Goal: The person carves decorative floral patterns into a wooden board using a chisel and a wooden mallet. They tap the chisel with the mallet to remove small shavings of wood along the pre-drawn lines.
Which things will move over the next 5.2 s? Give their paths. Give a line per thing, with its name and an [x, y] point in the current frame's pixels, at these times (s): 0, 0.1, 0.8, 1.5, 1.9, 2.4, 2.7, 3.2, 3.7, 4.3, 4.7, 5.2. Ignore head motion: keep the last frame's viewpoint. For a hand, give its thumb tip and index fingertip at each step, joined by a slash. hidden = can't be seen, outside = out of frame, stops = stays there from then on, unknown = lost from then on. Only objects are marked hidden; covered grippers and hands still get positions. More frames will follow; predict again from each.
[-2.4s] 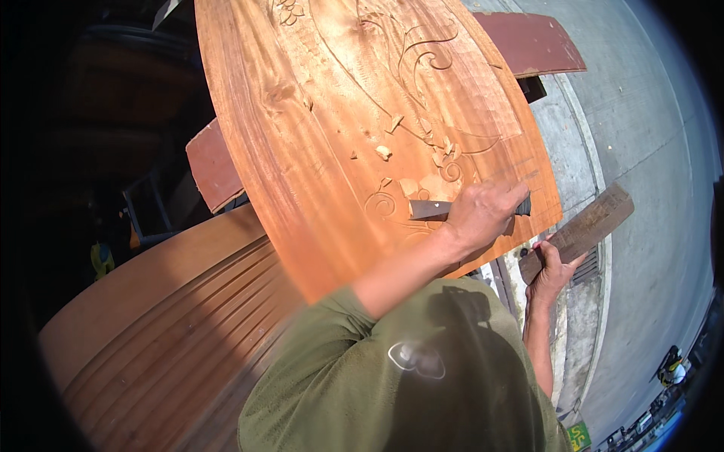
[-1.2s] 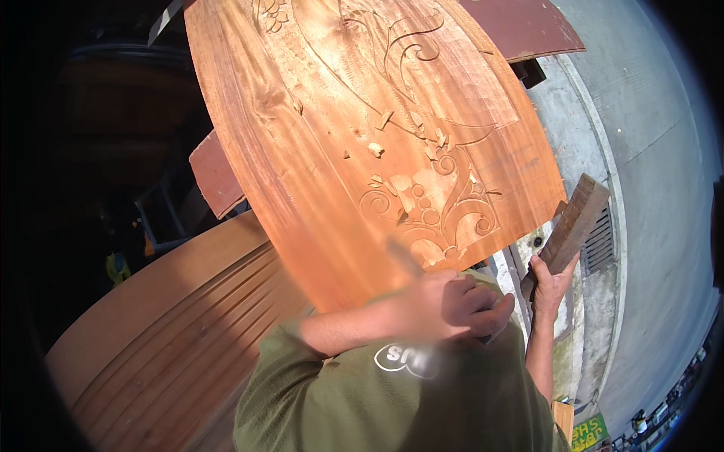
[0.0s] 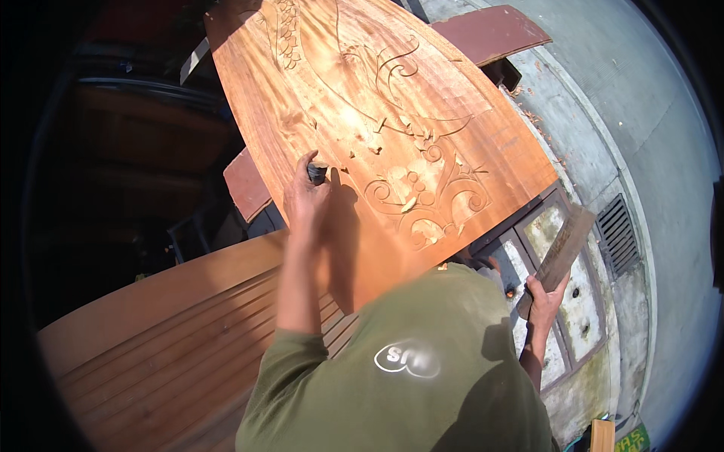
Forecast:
chisel with dark handle: [316, 179] [311, 177] [468, 164] [324, 180] [332, 181] [322, 187] [336, 191] [331, 209] [327, 214] [344, 223] [402, 231] [443, 244]
dark wooden block mallet: [560, 258] [558, 261] [552, 273] [539, 258] [476, 170] [212, 147] [212, 177] [238, 211] [261, 204] [265, 179] [534, 170] [516, 148]
left hand: [333, 179]/[317, 152] [337, 179]/[317, 157] [488, 169]/[468, 139] [283, 157]/[294, 155] [296, 158]/[309, 164] [307, 165]/[315, 170] [320, 173]/[322, 173] [348, 189]/[334, 188] [326, 198]/[324, 190] [326, 198]/[337, 200] [418, 227]/[395, 196] [457, 253]/[442, 212]
right hand: [533, 280]/[560, 260] [530, 283]/[558, 263] [524, 299]/[557, 278] [514, 286]/[547, 263] [471, 226]/[506, 177] [301, 165]/[247, 124] [284, 151]/[229, 162] [284, 191]/[238, 196] [304, 192]/[271, 203] [331, 163]/[282, 169] [521, 194]/[533, 177] [518, 186]/[529, 144]

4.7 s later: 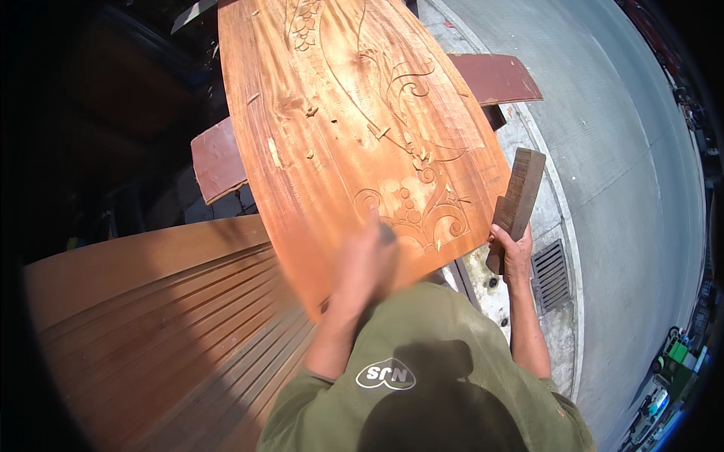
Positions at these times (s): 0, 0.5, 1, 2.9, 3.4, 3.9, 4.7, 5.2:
chisel with dark handle: [379, 243] [414, 261] [340, 281] [353, 275] [346, 277] [341, 283] [349, 281] [340, 277]
dark wooden block mallet: [517, 209] [497, 187] [493, 183] [491, 185] [491, 185] [491, 185] [479, 171] [474, 153]
left hand: [396, 241]/[378, 207] [425, 272]/[418, 231] [357, 279]/[316, 259] [370, 274]/[329, 250] [363, 271]/[324, 250] [362, 277]/[318, 253] [369, 282]/[319, 257] [360, 273]/[315, 257]
right hand: [495, 227]/[505, 214] [486, 219]/[504, 184] [493, 194]/[501, 172] unknown

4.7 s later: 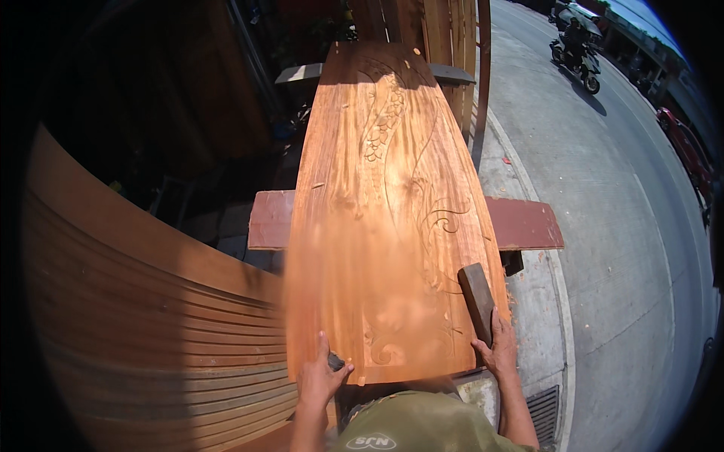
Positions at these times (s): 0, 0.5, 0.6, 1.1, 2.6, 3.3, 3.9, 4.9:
chisel with dark handle: [335, 363] [329, 356] [328, 356] [318, 358] [315, 360] [320, 342] [329, 314] [398, 249]
dark wooden block mallet: [480, 307] [481, 290] [478, 290] [474, 289] [485, 275] [473, 281] [435, 243] [498, 254]
left hand: [351, 370]/[319, 334] [347, 360]/[316, 332] [347, 359]/[314, 331] [340, 355]/[304, 333] [301, 339]/[275, 323] [287, 341]/[287, 324] [287, 303]/[303, 291] [393, 214]/[406, 222]
right hand: [474, 345]/[494, 309] [476, 322]/[499, 297] [475, 321]/[498, 296] [474, 321]/[492, 294] [488, 303]/[488, 287] [465, 326]/[469, 310] [444, 294]/[447, 255] [486, 290]/[499, 269]

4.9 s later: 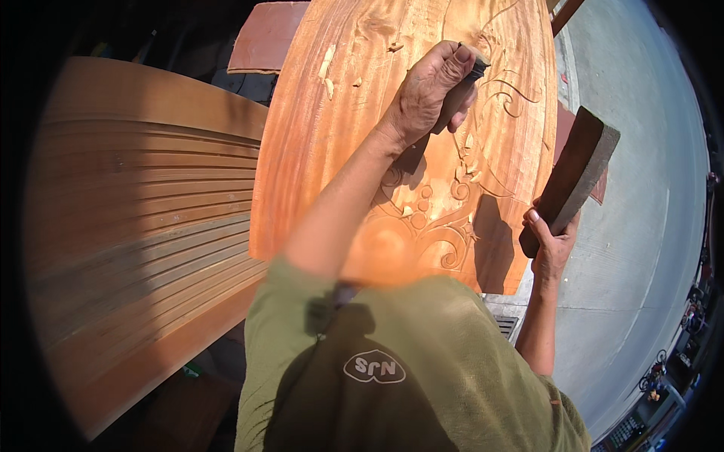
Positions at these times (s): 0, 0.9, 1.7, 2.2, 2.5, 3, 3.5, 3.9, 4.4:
chisel with dark handle: [449, 107] [483, 136] [480, 135] [479, 138] [486, 144] [485, 147] [487, 157] [485, 164] [500, 161]
dark wooden block mallet: [569, 181] [567, 146] [586, 163] [529, 145] [526, 164] [566, 206] [529, 175] [534, 177] [512, 182]
left hand: [463, 51]/[471, 74] [523, 156]/[514, 141] [519, 153]/[509, 146] [516, 156]/[505, 148] [514, 163]/[506, 153] [534, 161]/[518, 157] [526, 178]/[516, 171] [521, 189]/[516, 182] [523, 180]/[506, 183]
right hand: [531, 213]/[553, 194] [544, 186]/[570, 154] [539, 183]/[567, 158] [520, 204]/[540, 158] [515, 218]/[539, 172] [536, 230]/[554, 213] [513, 218]/[546, 190] [511, 224]/[542, 188] [493, 234]/[522, 195]

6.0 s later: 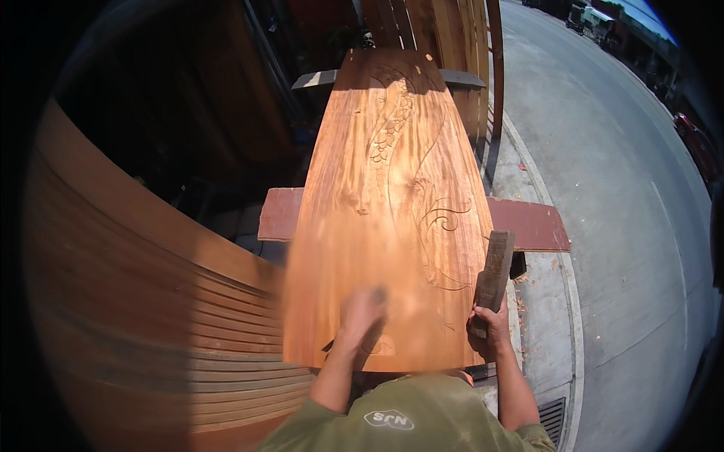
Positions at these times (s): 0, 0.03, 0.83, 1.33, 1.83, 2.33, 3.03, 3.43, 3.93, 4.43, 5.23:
chisel with dark handle: [376, 299] [380, 298] [368, 304] [422, 324] [436, 317] [421, 278] [416, 274] [427, 326] [354, 334] [433, 327] [421, 287]
dark wooden block mallet: [492, 280] [495, 280] [484, 280] [498, 271] [498, 279] [524, 246] [473, 251] [495, 283] [508, 287] [508, 285] [479, 258]
left hand: [388, 304]/[377, 299] [390, 304]/[379, 299] [380, 310]/[381, 308] [434, 329]/[417, 312] [467, 312]/[471, 283] [447, 271]/[446, 254] [438, 259]/[435, 248] [455, 320]/[459, 305] [361, 342]/[345, 330] [461, 324]/[463, 294] [445, 273]/[438, 265]
right hand: [480, 309]/[490, 288] [480, 309]/[491, 289] [471, 317]/[481, 290] [483, 306]/[488, 291] [487, 313]/[493, 293] [505, 274]/[521, 253] [472, 293]/[481, 256] [484, 325]/[499, 294] [494, 324]/[509, 298] [494, 321]/[510, 293] [481, 296]/[488, 261]

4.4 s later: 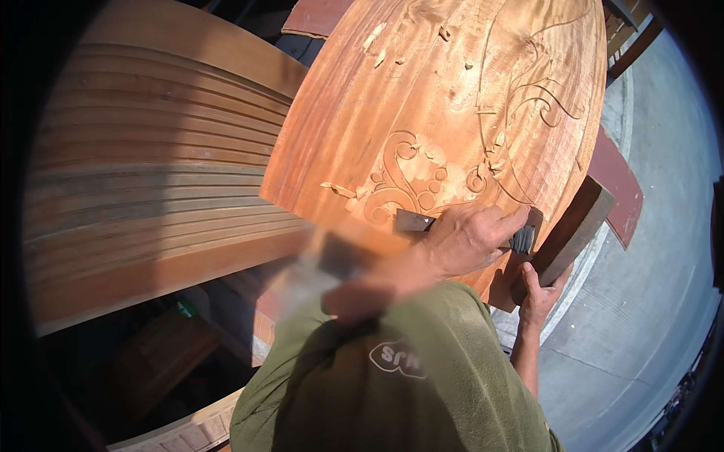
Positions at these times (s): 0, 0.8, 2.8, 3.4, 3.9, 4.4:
chisel with dark handle: [462, 231] [475, 170] [447, 248] [354, 126] [409, 77] [451, 82]
dark wooden block mallet: [567, 237] [559, 181] [558, 223] [581, 241] [602, 175] [635, 81]
left hand: [496, 247]/[522, 215] [515, 172]/[513, 157] [459, 262]/[473, 211] [340, 84]/[351, 79] [404, 30]/[413, 41] [471, 42]/[468, 56]
right hand: [527, 265]/[561, 246] [534, 227]/[565, 193] [522, 256]/[546, 233] [527, 266]/[548, 249] [536, 205]/[574, 185] [650, 63]/[648, 45]

